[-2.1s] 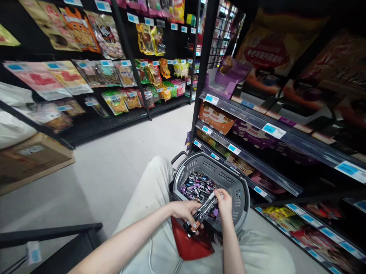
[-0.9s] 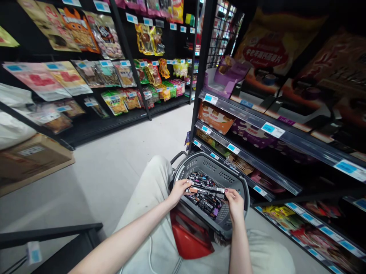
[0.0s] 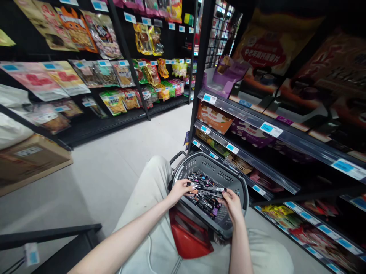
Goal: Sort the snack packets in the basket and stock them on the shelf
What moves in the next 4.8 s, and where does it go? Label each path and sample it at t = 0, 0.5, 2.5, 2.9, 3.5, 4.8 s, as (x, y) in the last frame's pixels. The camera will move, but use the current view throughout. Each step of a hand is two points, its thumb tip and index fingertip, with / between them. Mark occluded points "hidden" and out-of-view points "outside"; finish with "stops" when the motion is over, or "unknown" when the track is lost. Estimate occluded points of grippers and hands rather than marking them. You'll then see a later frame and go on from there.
bunch of black stick snack packets: hidden hidden (342, 134) outside (205, 188) (199, 187)
right hand: (224, 192)/(223, 190) (228, 192)/(228, 196) (355, 120)/(354, 128) outside (223, 191)/(221, 184) (215, 191)/(212, 191)

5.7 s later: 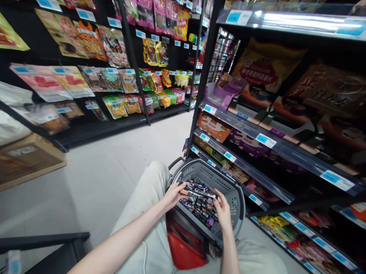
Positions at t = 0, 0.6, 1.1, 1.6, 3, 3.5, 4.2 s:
bunch of black stick snack packets: (200, 194) (200, 193) (196, 196) (193, 198) (194, 219) (195, 218) (204, 211)
left hand: (187, 184)/(189, 185) (186, 182)/(188, 182) (185, 181)/(186, 182) (183, 181)/(184, 184) (193, 223)/(193, 218) (200, 221)/(192, 217) (195, 222)/(198, 220)
right hand: (215, 199)/(214, 191) (216, 201)/(218, 196) (212, 203)/(210, 207) (209, 204)/(205, 208) (214, 200)/(213, 198) (205, 199)/(205, 195) (221, 197)/(220, 199)

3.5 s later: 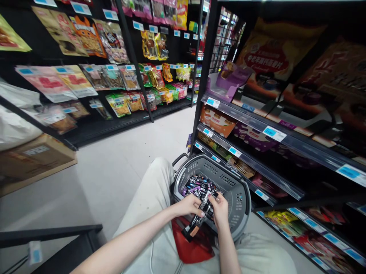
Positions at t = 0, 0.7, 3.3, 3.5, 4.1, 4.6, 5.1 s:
bunch of black stick snack packets: (200, 215) (209, 207) hidden hidden hidden hidden hidden
bunch of black stick snack packets: hidden hidden hidden (220, 182) (209, 194) (209, 199) (203, 190)
left hand: (205, 218)/(197, 214) (200, 220)/(203, 216) (204, 194)/(207, 188) (198, 187)/(201, 174) (200, 201)/(202, 189) (198, 197)/(200, 190) (191, 182)/(192, 177)
right hand: (210, 195)/(210, 192) (226, 194)/(225, 196) unknown

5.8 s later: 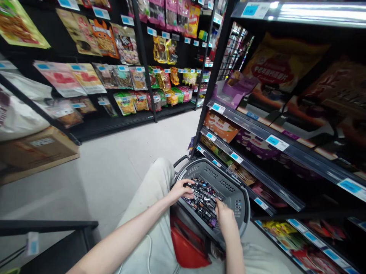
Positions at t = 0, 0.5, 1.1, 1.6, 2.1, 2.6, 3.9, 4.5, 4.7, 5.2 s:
bunch of black stick snack packets: (202, 195) (202, 192) (204, 194) (202, 190) (202, 195) (193, 215) (194, 216) (196, 221) (199, 230) (198, 199)
left hand: (194, 191)/(194, 183) (194, 190)/(194, 183) (192, 185)/(192, 185) (193, 184)/(193, 179) (193, 183)/(194, 185) (193, 220)/(197, 214) (204, 210)/(200, 214) (207, 214)/(200, 217) (205, 227)/(199, 223) (201, 195)/(200, 195)
right hand: (218, 206)/(215, 199) (219, 205)/(215, 204) (221, 202)/(217, 201) (216, 202)/(213, 200) (220, 201)/(216, 202) (212, 208)/(211, 214) (211, 204)/(211, 207) (213, 205)/(212, 205) (213, 200)/(212, 204) (201, 207)/(199, 206)

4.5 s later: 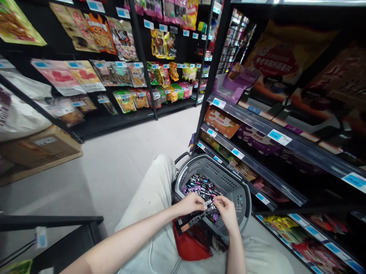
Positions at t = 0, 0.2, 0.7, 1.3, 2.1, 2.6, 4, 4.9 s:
bunch of black stick snack packets: (197, 215) (199, 224) (199, 194) (197, 191) (208, 187) (204, 204) (210, 205) (214, 198)
left hand: (207, 209)/(201, 212) (205, 222)/(200, 218) (201, 191)/(201, 190) (200, 192)/(199, 183) (195, 188)/(196, 182) (203, 215)/(202, 210) (202, 223)/(206, 215) (196, 192)/(197, 188)
right hand: (214, 200)/(213, 201) (213, 196)/(213, 200) (202, 203)/(200, 201) (201, 203)/(199, 203) (222, 195)/(223, 194) (213, 197)/(219, 191) (229, 194)/(227, 196) (232, 204)/(233, 206)

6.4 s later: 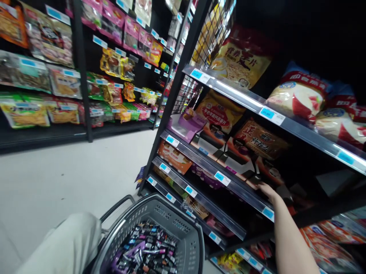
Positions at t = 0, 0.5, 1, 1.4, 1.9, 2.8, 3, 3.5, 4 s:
bunch of black stick snack packets: hidden hidden (234, 235) outside outside outside outside outside outside

